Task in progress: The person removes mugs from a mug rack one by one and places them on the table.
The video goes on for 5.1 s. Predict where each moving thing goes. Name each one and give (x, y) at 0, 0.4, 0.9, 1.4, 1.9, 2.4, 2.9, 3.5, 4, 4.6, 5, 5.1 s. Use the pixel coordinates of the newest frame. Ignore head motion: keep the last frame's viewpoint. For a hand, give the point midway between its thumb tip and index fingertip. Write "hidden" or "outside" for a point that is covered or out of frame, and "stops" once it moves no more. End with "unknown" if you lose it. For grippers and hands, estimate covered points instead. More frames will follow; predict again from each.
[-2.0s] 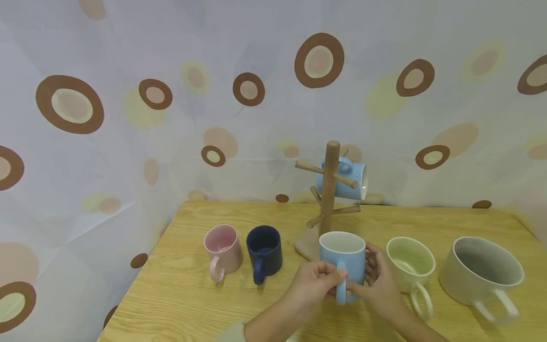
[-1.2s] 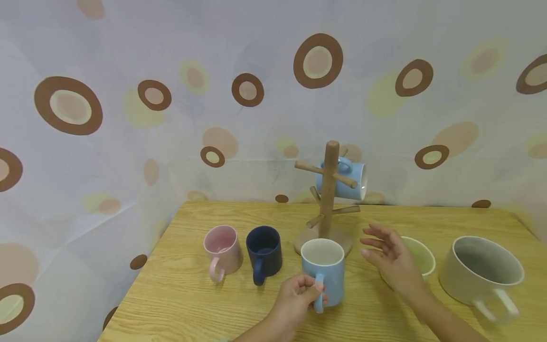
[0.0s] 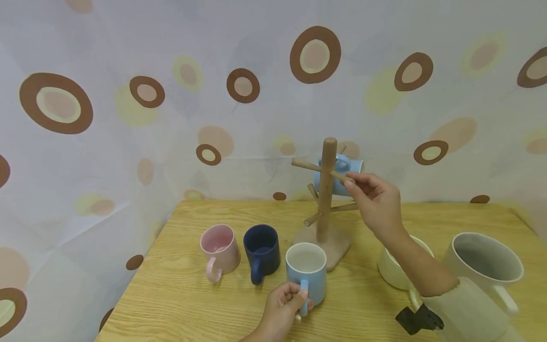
light blue mug: (306, 273) (304, 274) (304, 277) (305, 281) stops
left hand: (313, 288) (311, 289) (311, 293) (312, 303) (310, 306) (301, 296) (293, 268) (294, 233) (294, 201) (302, 162) stops

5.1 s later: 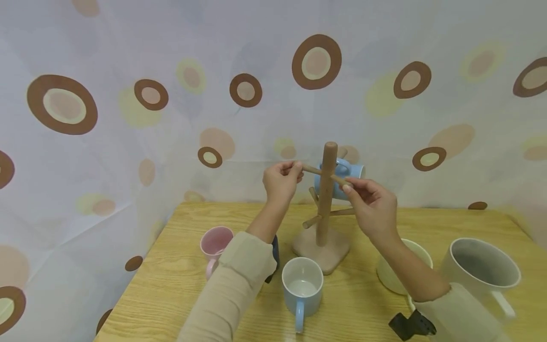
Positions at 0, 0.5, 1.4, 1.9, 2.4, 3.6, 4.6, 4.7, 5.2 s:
light blue mug: (342, 181) (342, 181) (342, 181) (342, 181) (351, 184) (351, 181) (361, 171) (361, 172) (375, 175)
right hand: (348, 184) (341, 184) (365, 196) (364, 200) (351, 197) (359, 188) (372, 177) (374, 177) (389, 177)

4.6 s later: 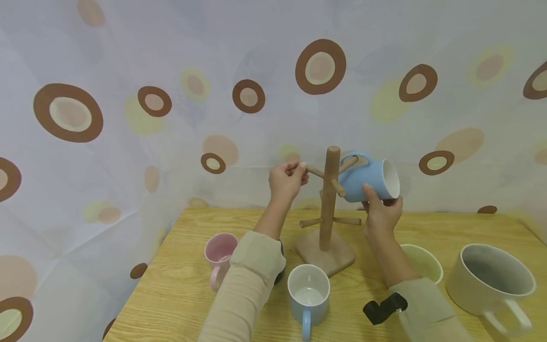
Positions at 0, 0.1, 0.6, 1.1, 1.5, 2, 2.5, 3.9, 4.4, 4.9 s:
light blue mug: (369, 180) (370, 180) (385, 181) (402, 192) (396, 209) (388, 227) (379, 247) (378, 263) (378, 273) (376, 280)
left hand: (310, 163) (310, 163) (310, 162) (310, 163) (313, 174) (325, 193) (355, 233) (371, 261) (380, 279) (382, 292)
right hand: (378, 182) (379, 182) (396, 182) (412, 189) (406, 206) (399, 225) (390, 241) unknown

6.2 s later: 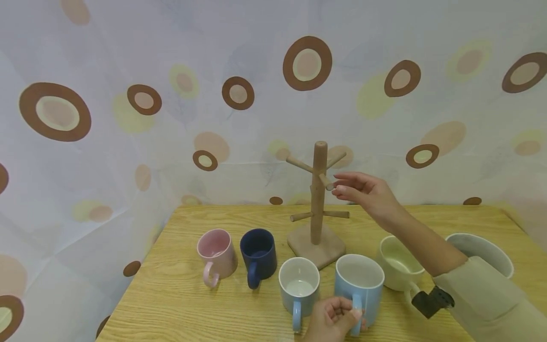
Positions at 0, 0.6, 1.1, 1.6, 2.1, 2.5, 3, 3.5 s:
left hand: (366, 307) (366, 308) (365, 310) (364, 309) (370, 317) (374, 323) (371, 322) (372, 317)
right hand: (340, 183) (331, 184) stops

